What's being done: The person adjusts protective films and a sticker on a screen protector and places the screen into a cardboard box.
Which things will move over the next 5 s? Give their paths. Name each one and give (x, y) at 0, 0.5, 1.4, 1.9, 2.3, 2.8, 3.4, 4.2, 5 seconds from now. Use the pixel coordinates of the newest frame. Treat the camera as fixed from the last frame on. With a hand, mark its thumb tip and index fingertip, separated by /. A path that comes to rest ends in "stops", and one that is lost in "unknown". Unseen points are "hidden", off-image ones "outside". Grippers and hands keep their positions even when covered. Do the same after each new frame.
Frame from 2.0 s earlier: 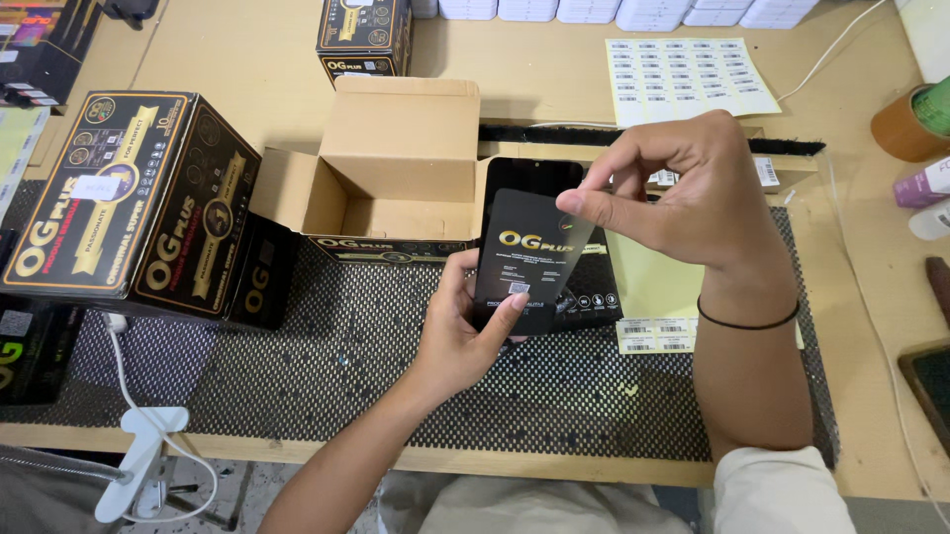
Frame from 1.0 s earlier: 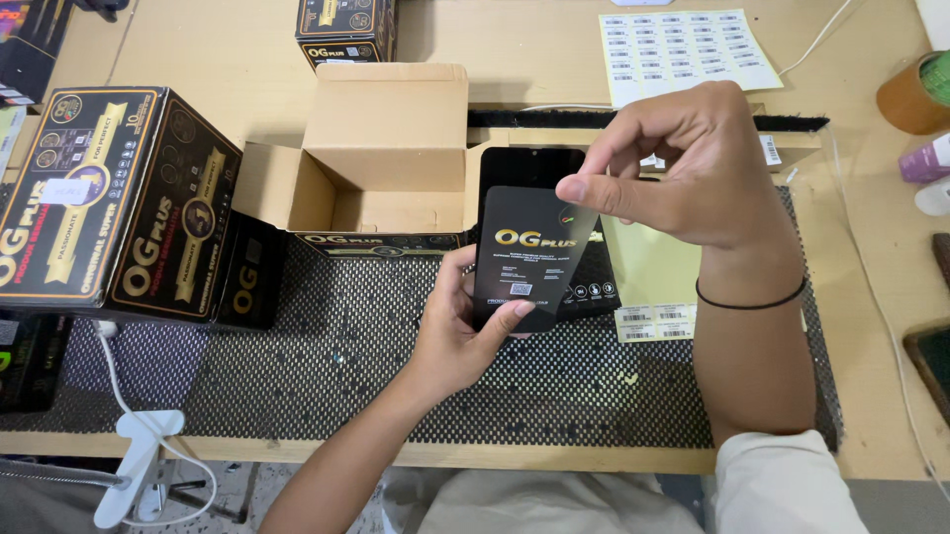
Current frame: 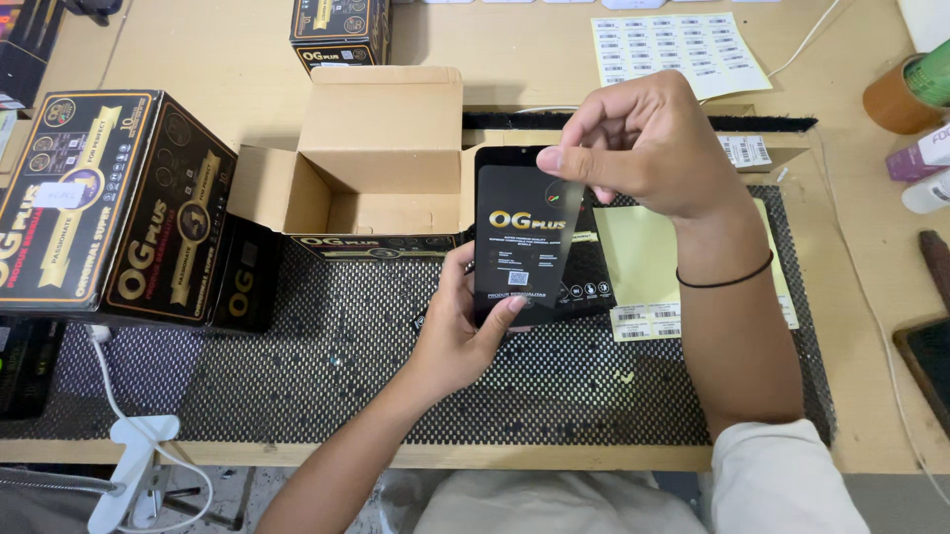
phone screen with yellow back: (522, 234) (518, 231) (524, 229) (535, 242) (528, 232) (520, 226) (523, 225) (438, 193) (491, 214)
clear film with OG Plus print: (527, 237) (523, 236) (528, 230) (532, 246) (528, 235) (524, 226) (524, 225) (438, 193) (491, 214)
left hand: (521, 305)/(500, 249) (518, 299)/(496, 247) (509, 298)/(503, 237) (509, 300)/(515, 244) (495, 288)/(496, 232) (495, 288)/(491, 232) (502, 297)/(489, 228) (439, 269)/(415, 214) (467, 273)/(449, 210)
right hand: (538, 160)/(559, 165) (529, 152)/(551, 160) (533, 132)/(559, 147) (519, 138)/(545, 150) (529, 140)/(557, 153) (538, 124)/(564, 135) (538, 118)/(561, 128) (516, 288)/(466, 283) (545, 175)/(506, 140)

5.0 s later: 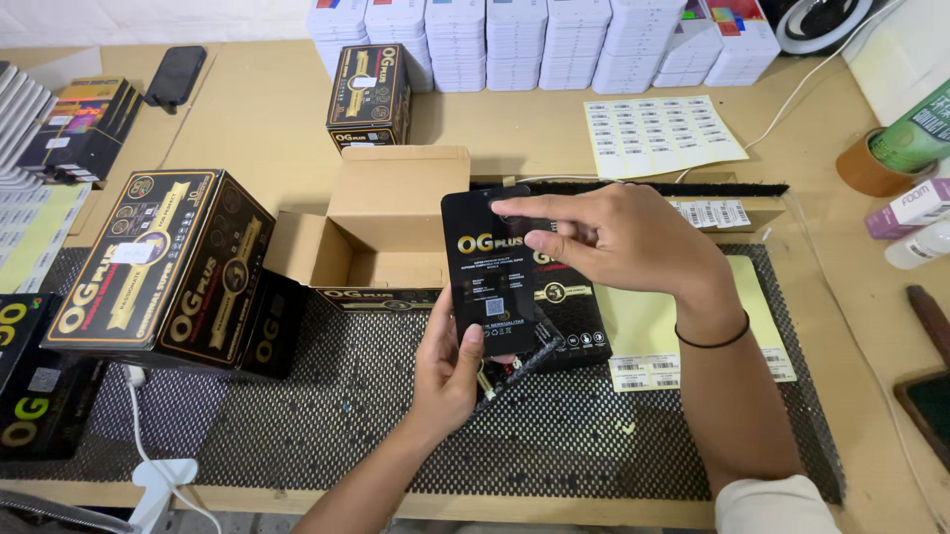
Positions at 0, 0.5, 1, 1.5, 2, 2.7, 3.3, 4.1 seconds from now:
phone screen with yellow back: (491, 270) (499, 286) (524, 359) (528, 325) (520, 304) (528, 271) (527, 269) (517, 269)
left hand: (469, 322)/(454, 267) (470, 327)/(468, 278) (518, 378)/(549, 337) (521, 379)/(506, 302) (517, 362)/(489, 285) (536, 380)/(523, 315) (526, 374)/(520, 315) (539, 375)/(509, 317)
right hand: (534, 237)/(502, 208) (585, 236)/(523, 215) (561, 324)/(546, 286) (515, 276)/(512, 242) (511, 262)/(511, 232) (518, 211)/(520, 186) (518, 210)/(517, 187) (511, 214)/(514, 191)

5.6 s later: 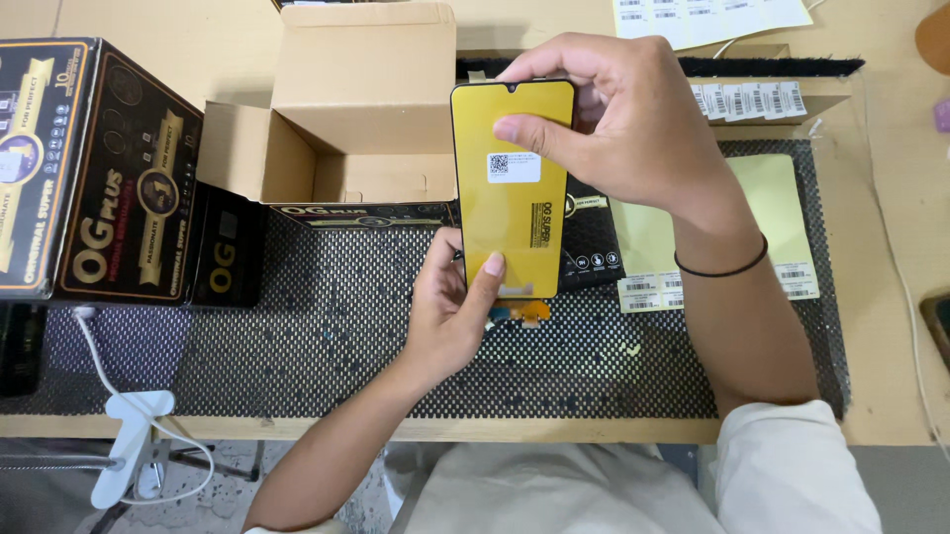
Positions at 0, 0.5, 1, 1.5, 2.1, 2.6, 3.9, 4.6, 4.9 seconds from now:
phone screen with yellow back: (512, 191) (492, 240) (484, 246) (496, 238) (486, 247) (459, 223) (450, 225) (434, 231) (426, 231)
small white barcode sticker: hidden (641, 94) (632, 103) (620, 95) (639, 79) (530, 194) (487, 249) (441, 239) (435, 237)
left hand: (495, 264)/(493, 256) (500, 270)/(469, 224) (442, 244)/(459, 219) (512, 282)/(469, 211) (464, 252)/(464, 211) (411, 244)/(434, 212) (426, 236)/(428, 208) (360, 228)/(412, 205) (345, 233)/(410, 207)
right hand: (499, 126)/(507, 87) (473, 189)/(473, 149) (615, 132)/(616, 101) (647, 107)/(627, 97) (621, 95)/(631, 94) (544, 261)/(519, 211) (501, 257)/(465, 226) (445, 234)/(438, 234) (437, 233)/(431, 232)

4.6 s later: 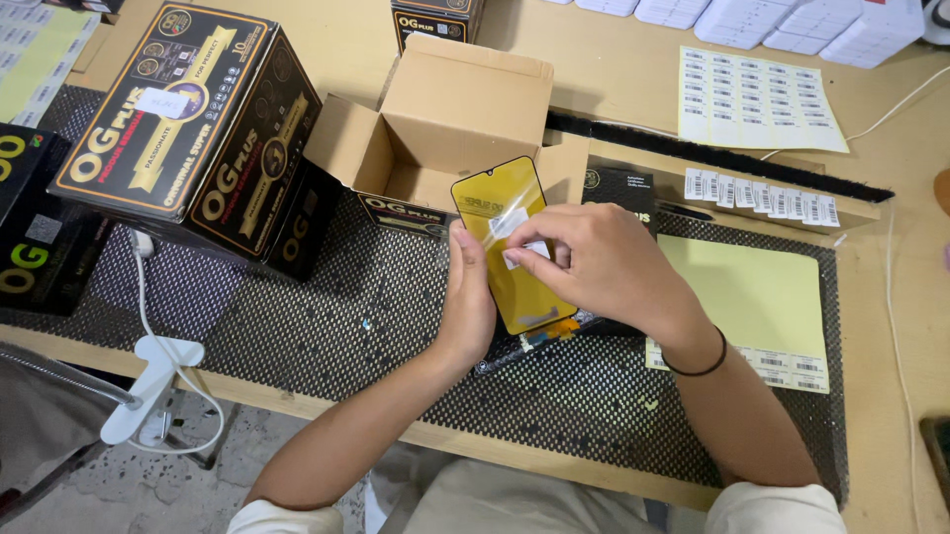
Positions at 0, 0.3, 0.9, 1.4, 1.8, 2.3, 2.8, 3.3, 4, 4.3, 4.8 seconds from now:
phone screen with yellow back: (515, 246) (511, 244) (507, 239) (503, 237) (504, 239) (518, 249) (528, 245) (561, 227) (593, 230) (666, 189) (694, 147)
black OG Plus bubble sleeve: (527, 335) (527, 335) (527, 335) (527, 335) (527, 335) (527, 335) (527, 335) (527, 335) (527, 335) (553, 286) (570, 282)
small white barcode sticker: (524, 254) (520, 250) (511, 243) (513, 239) (511, 244) (525, 252) (536, 249) (565, 234) (598, 234) (669, 193) (694, 154)
left hand: (456, 228)/(496, 220) (446, 228)/(498, 221) (424, 240)/(496, 220) (437, 248)/(465, 201) (436, 253)/(464, 191) (456, 261)/(496, 213) (476, 252)/(522, 222) (529, 262)/(517, 202) (550, 278)/(535, 198) (569, 286)/(552, 229) (597, 323)/(561, 226)
right hand: (521, 252)/(514, 251) (514, 249)/(509, 247) (521, 230)/(552, 187) (491, 253)/(545, 219) (521, 243)/(545, 242) (502, 258)/(541, 238) (551, 239)/(555, 245) (604, 239)/(561, 210) (626, 208)/(604, 121) (704, 160)/(704, 79) (744, 122)/(770, 36)

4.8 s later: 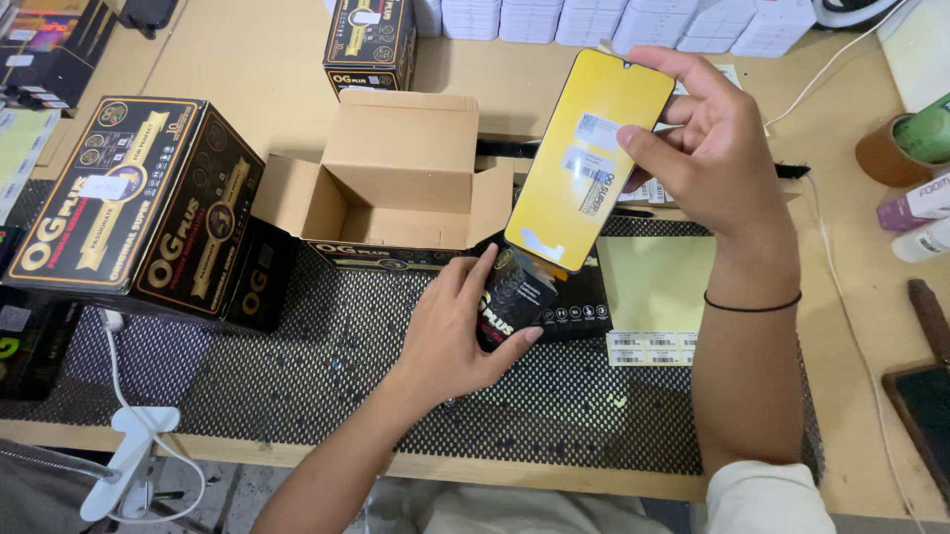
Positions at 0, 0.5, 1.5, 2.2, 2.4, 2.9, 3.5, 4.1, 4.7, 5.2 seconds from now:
phone screen with yellow back: (588, 159) (558, 155) (476, 247) hidden hidden hidden hidden hidden hidden hidden
black OG Plus bubble sleeve: (512, 297) (494, 289) (475, 270) (492, 259) (475, 255) (387, 231) (406, 249) (420, 238) (389, 244) (389, 244)
small white barcode sticker: (589, 165) (561, 162) hidden hidden hidden hidden hidden hidden hidden hidden
left hand: (536, 331)/(492, 246) (528, 315)/(449, 231) (504, 294)/(425, 223) (448, 272)/(421, 218) (426, 270)/(440, 249) (353, 246)/(383, 222) (427, 253)/(402, 246) (460, 254)/(446, 235) (487, 298)/(486, 289) (486, 290)/(484, 287)
right hand: (622, 131)/(628, 56) (594, 134)/(610, 57) (502, 247)/(478, 200) (535, 251)/(503, 197) (548, 266)/(518, 202) (576, 276)/(547, 204) (575, 292)/(542, 217) (546, 448)/(489, 377) (716, 413)/(703, 397) (853, 376)/(846, 383)

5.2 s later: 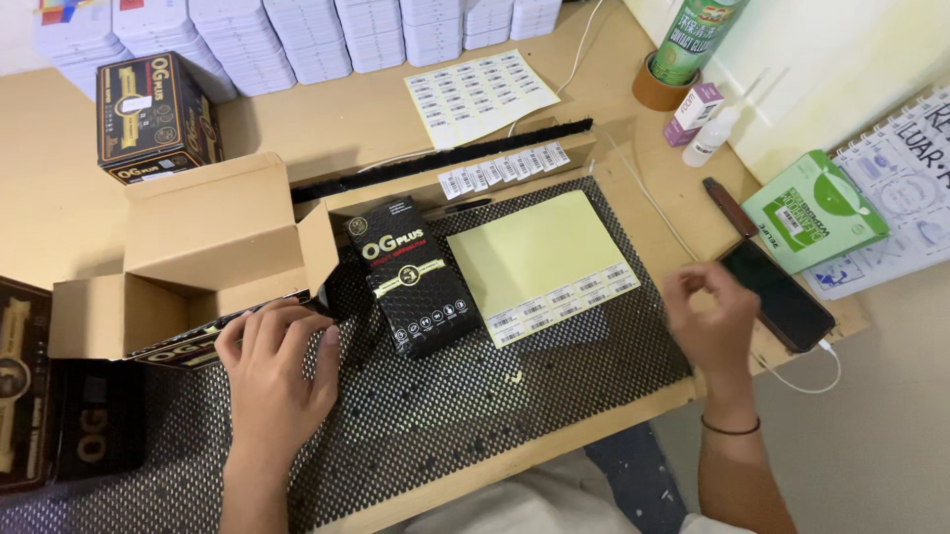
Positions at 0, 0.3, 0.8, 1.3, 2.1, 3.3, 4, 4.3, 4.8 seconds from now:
black OG Plus bubble sleeve: (410, 276) (410, 276) (410, 276) (410, 276) (410, 276) (470, 241) (423, 333) (415, 339) (373, 337)
black smartphone: (775, 297) (775, 297) (775, 297) (769, 293) (772, 297) (730, 303) stops
white charging cable: (661, 218) (661, 218) (661, 218) (678, 237) (660, 235) stops
left hand: (333, 330)/(330, 328) (342, 331)/(341, 333) (364, 340)/(361, 343) (341, 334)/(342, 339) (337, 335)/(336, 336) (399, 380)/(362, 310) (418, 374)/(375, 301) (399, 375)/(387, 303) (374, 397)/(344, 323)
right hand: (672, 277)/(671, 285) (546, 355)/(554, 358) (565, 337)/(582, 356) (829, 318)/(805, 292) (842, 322)/(812, 298) (500, 276)/(495, 222) (506, 296)/(492, 299) (476, 334)/(468, 323) (585, 173)/(562, 164)

